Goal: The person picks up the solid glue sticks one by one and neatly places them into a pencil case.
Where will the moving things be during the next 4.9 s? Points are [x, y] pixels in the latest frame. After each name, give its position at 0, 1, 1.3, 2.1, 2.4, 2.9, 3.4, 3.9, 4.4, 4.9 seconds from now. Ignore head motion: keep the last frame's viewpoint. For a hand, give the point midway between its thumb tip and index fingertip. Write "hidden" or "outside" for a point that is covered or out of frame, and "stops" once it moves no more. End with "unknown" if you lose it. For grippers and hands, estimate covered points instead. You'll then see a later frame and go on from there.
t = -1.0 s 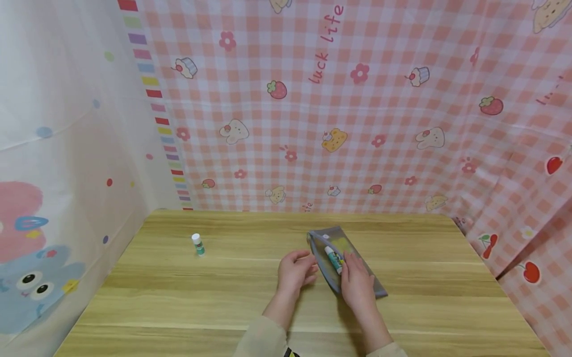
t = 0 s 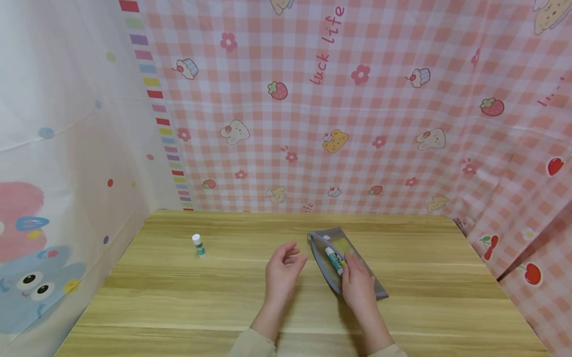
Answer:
left hand: [299, 246] [274, 236] [261, 232] [226, 233] [216, 232] [202, 234] [198, 232] [199, 233] [202, 237] [202, 238]

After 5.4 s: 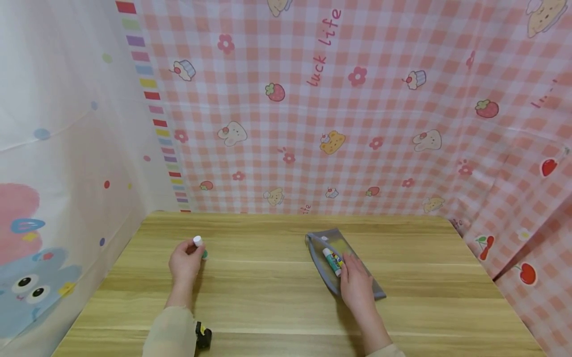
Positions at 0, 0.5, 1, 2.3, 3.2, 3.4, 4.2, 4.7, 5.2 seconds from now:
green and white glue stick: [201, 248] [217, 247] [233, 245] [276, 249] [300, 256] [306, 257] [319, 263] [319, 263] hidden
left hand: [203, 241] [218, 240] [234, 238] [273, 239] [297, 244] [302, 245] [314, 252] [316, 254] unknown

